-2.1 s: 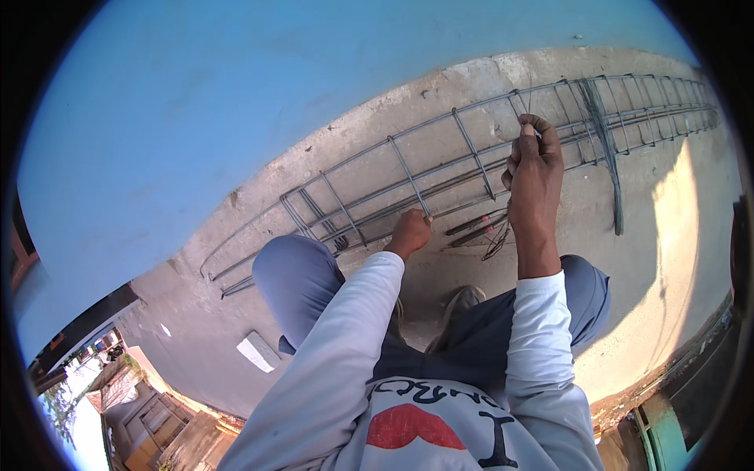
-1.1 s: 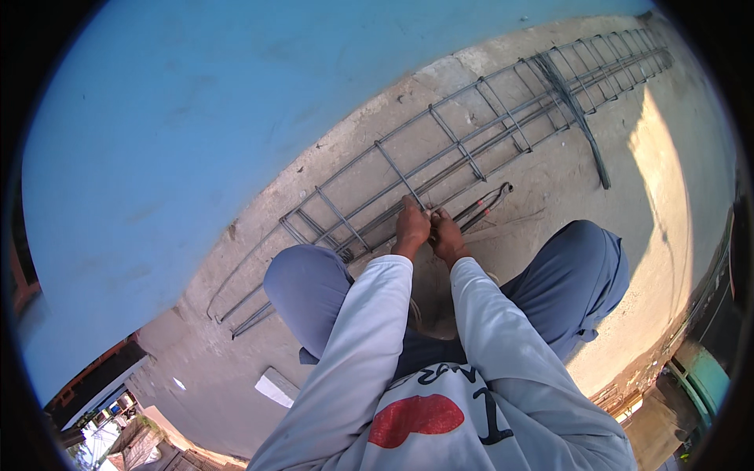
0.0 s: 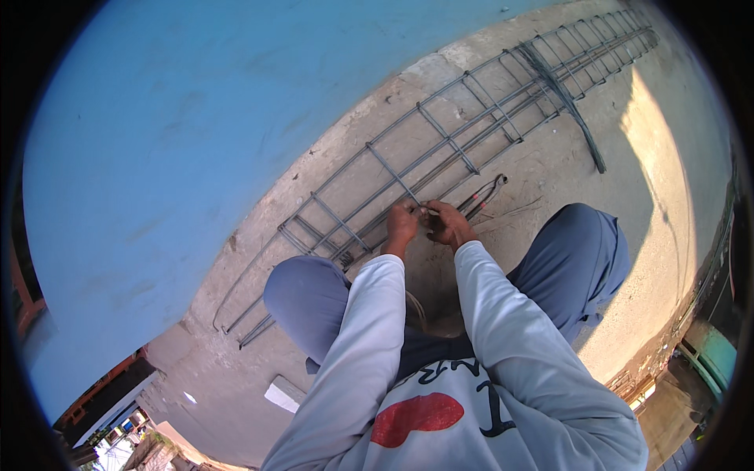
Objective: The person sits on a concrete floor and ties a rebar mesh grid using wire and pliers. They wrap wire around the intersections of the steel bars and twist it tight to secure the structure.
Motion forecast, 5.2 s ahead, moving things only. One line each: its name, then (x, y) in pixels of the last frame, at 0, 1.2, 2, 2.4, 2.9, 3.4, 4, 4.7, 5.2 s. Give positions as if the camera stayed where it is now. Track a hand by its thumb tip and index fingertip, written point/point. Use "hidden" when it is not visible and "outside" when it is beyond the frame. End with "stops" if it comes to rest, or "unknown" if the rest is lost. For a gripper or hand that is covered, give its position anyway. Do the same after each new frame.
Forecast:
thin looped tie wire: (422, 212) (432, 211) (432, 211) (430, 212) (430, 213) (436, 227) (431, 220) (428, 214) (429, 212)
left hand: (423, 209)/(417, 209) (430, 203)/(423, 190) (425, 193)/(422, 194) (423, 195)/(422, 199) (423, 205)/(428, 209) (420, 221)/(430, 216) (422, 217)/(429, 218) (421, 213)/(417, 215) (420, 200)/(419, 202)
right hand: (426, 204)/(424, 206) (434, 212)/(434, 210) (431, 214)/(429, 211) (428, 215)/(424, 214) (429, 212)/(432, 209) stops

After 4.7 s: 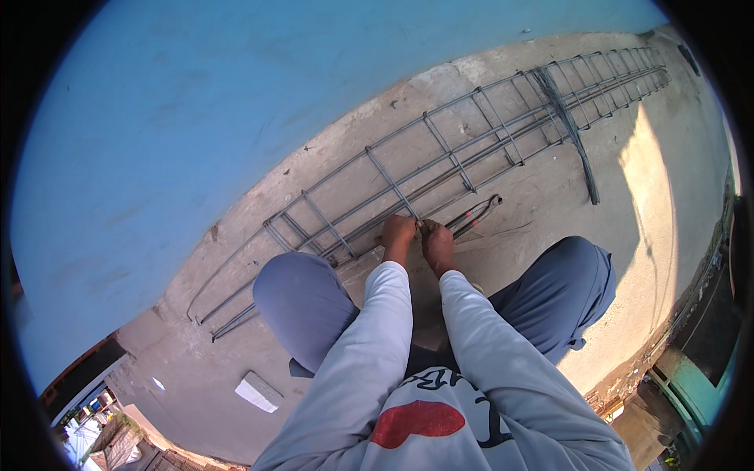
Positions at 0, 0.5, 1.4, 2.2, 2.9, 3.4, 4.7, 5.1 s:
red-handled pliers: (475, 214) (475, 214) (475, 214) (475, 214) (477, 215) (489, 217) (441, 229) (433, 232)
thin looped tie wire: (419, 226) (420, 224) (427, 233) (437, 230) (452, 256) stops
left hand: (412, 223)/(407, 224) (412, 210)/(411, 213) (417, 231)/(424, 220) (428, 227)/(421, 219) (381, 156)/(359, 146) (392, 162)/(369, 153) (392, 160)/(378, 157) (391, 160)/(376, 154)
right hand: (420, 222)/(425, 231) (423, 222)/(426, 226) (424, 242)/(428, 243) (437, 253)/(438, 250) (460, 221)/(483, 225) (471, 221)/(491, 227) (442, 248)/(447, 252) (432, 251)/(437, 250)

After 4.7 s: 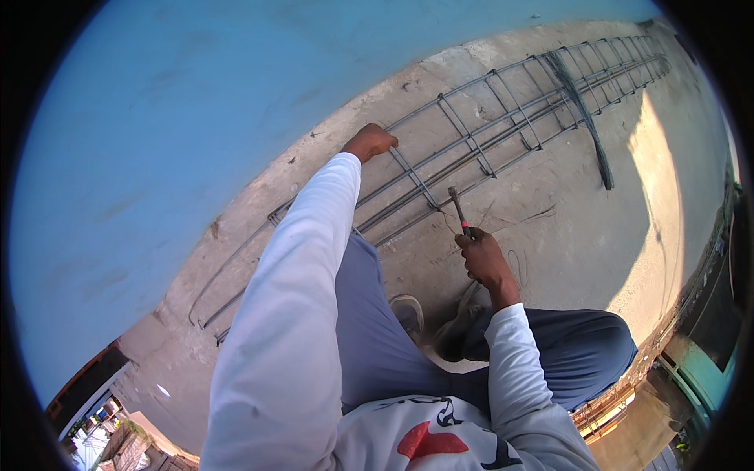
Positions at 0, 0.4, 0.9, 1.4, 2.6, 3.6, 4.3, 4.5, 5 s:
red-handled pliers: (461, 215) (452, 219) (468, 195) (464, 220) (467, 226) (453, 247) (457, 255) (464, 256) (472, 244)
thin looped tie wire: (462, 245) (462, 245) (462, 245) (462, 245) (476, 260) (488, 249) (462, 245) (475, 247) (509, 251)
left hand: (399, 145)/(382, 142) (398, 144)/(380, 139) (398, 144)/(382, 140) (398, 144)/(385, 141) (413, 141)/(385, 132) (426, 198)/(414, 214) (456, 224)/(453, 228) (455, 218)/(453, 223) (455, 210)/(457, 222)
right hand: (461, 236)/(464, 240) (450, 239)/(454, 239) (466, 218)/(466, 212) (492, 235)/(476, 210) (490, 240)/(488, 224) (463, 255)/(449, 275) (459, 280)/(457, 273) (463, 279)/(465, 271) (487, 252)/(473, 273)

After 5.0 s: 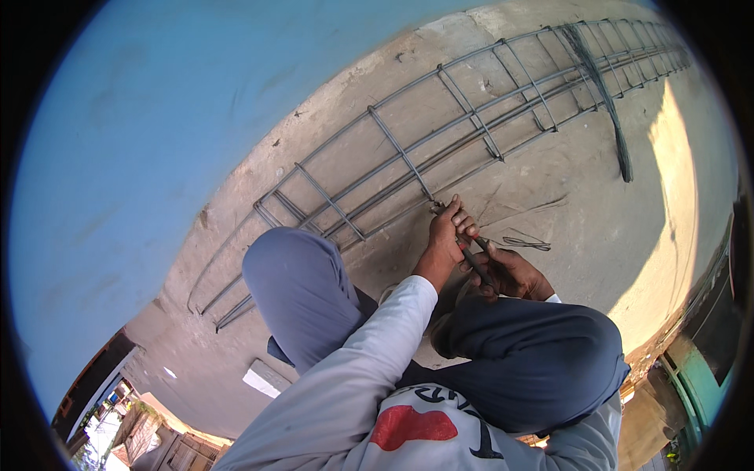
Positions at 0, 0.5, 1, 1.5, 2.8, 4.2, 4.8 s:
red-handled pliers: (469, 241) (477, 214) (479, 205) (476, 216) (483, 218) (473, 230) (475, 233)
thin looped tie wire: (514, 240) (530, 195) (523, 172) (518, 208) (504, 261) (479, 275) (520, 229)
left hand: (455, 196)/(456, 209) (459, 190)/(458, 199) (452, 185)/(459, 191) (433, 178)/(422, 200) (446, 189)/(460, 199) (451, 188)/(465, 198) (455, 191)/(462, 203)
right hand: (487, 247)/(471, 269) (503, 233)/(509, 227) (502, 220)/(511, 214) (497, 237)/(511, 223) (500, 244)/(507, 230) (485, 259)/(492, 267) (489, 238)/(485, 267)

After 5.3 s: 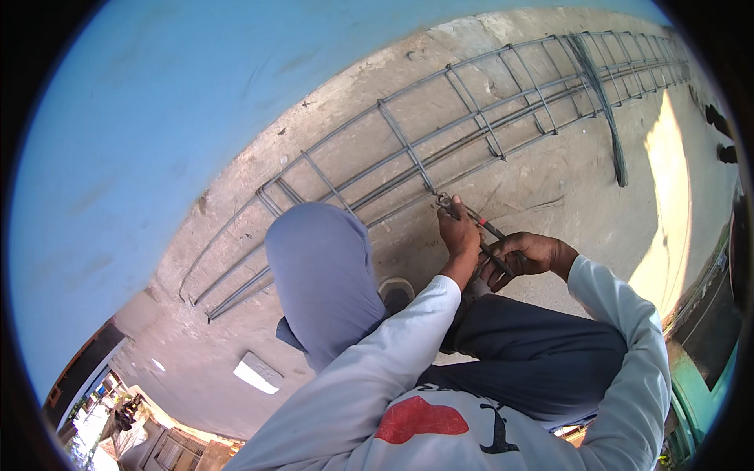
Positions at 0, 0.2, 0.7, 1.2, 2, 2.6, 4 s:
red-handled pliers: (474, 225) (487, 215) (505, 206) (498, 212) stops
thin looped tie wire: (465, 211) (445, 207) (480, 172) (500, 223) (563, 229) (500, 141) (543, 127)
long bundle of binding wire: (606, 106) (606, 106) (606, 106) (606, 106) (606, 106) (599, 96) (613, 75)
left hand: (454, 195)/(457, 206) (450, 200)/(455, 216) (481, 163)/(505, 179) (508, 180)/(520, 209) (561, 199)/(560, 219) (491, 132)/(497, 148) (535, 133)/(534, 151)
right hand: (496, 250)/(482, 261) (509, 243)/(501, 235) (517, 227)/(511, 205) (519, 156)/(500, 169) (595, 125)/(571, 124) (611, 140)/(621, 130) (566, 95)/(546, 93)

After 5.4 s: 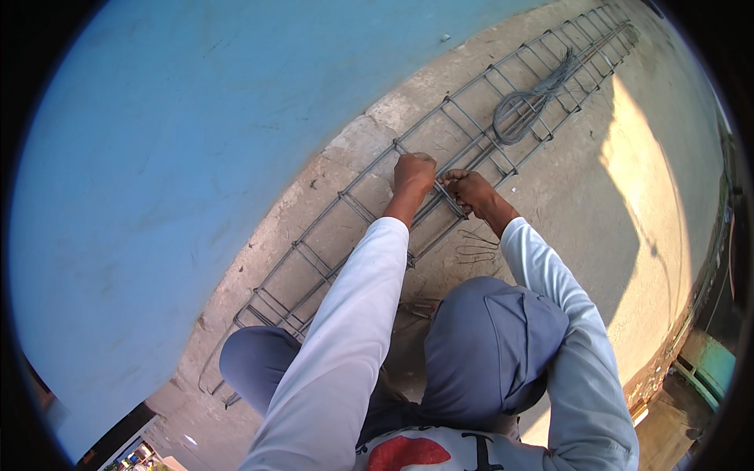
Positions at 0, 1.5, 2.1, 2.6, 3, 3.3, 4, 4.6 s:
thin looped tie wire: (469, 230) (457, 191) (474, 197) (474, 200) (475, 199) (491, 195) (448, 151) (476, 182)
left hand: (434, 161)/(432, 163) (438, 190)/(430, 182) (428, 176)/(417, 164) (432, 178)/(431, 174) (434, 181)/(432, 171) (431, 183)/(425, 172) (442, 177)/(424, 167) (436, 181)/(427, 172)
right hand: (446, 185)/(438, 184) (436, 179)/(447, 184) (439, 181)/(449, 185) (441, 180)/(448, 184) (450, 180)/(454, 182) (469, 177)/(474, 178) (447, 143)/(451, 143) (461, 233)/(456, 248)

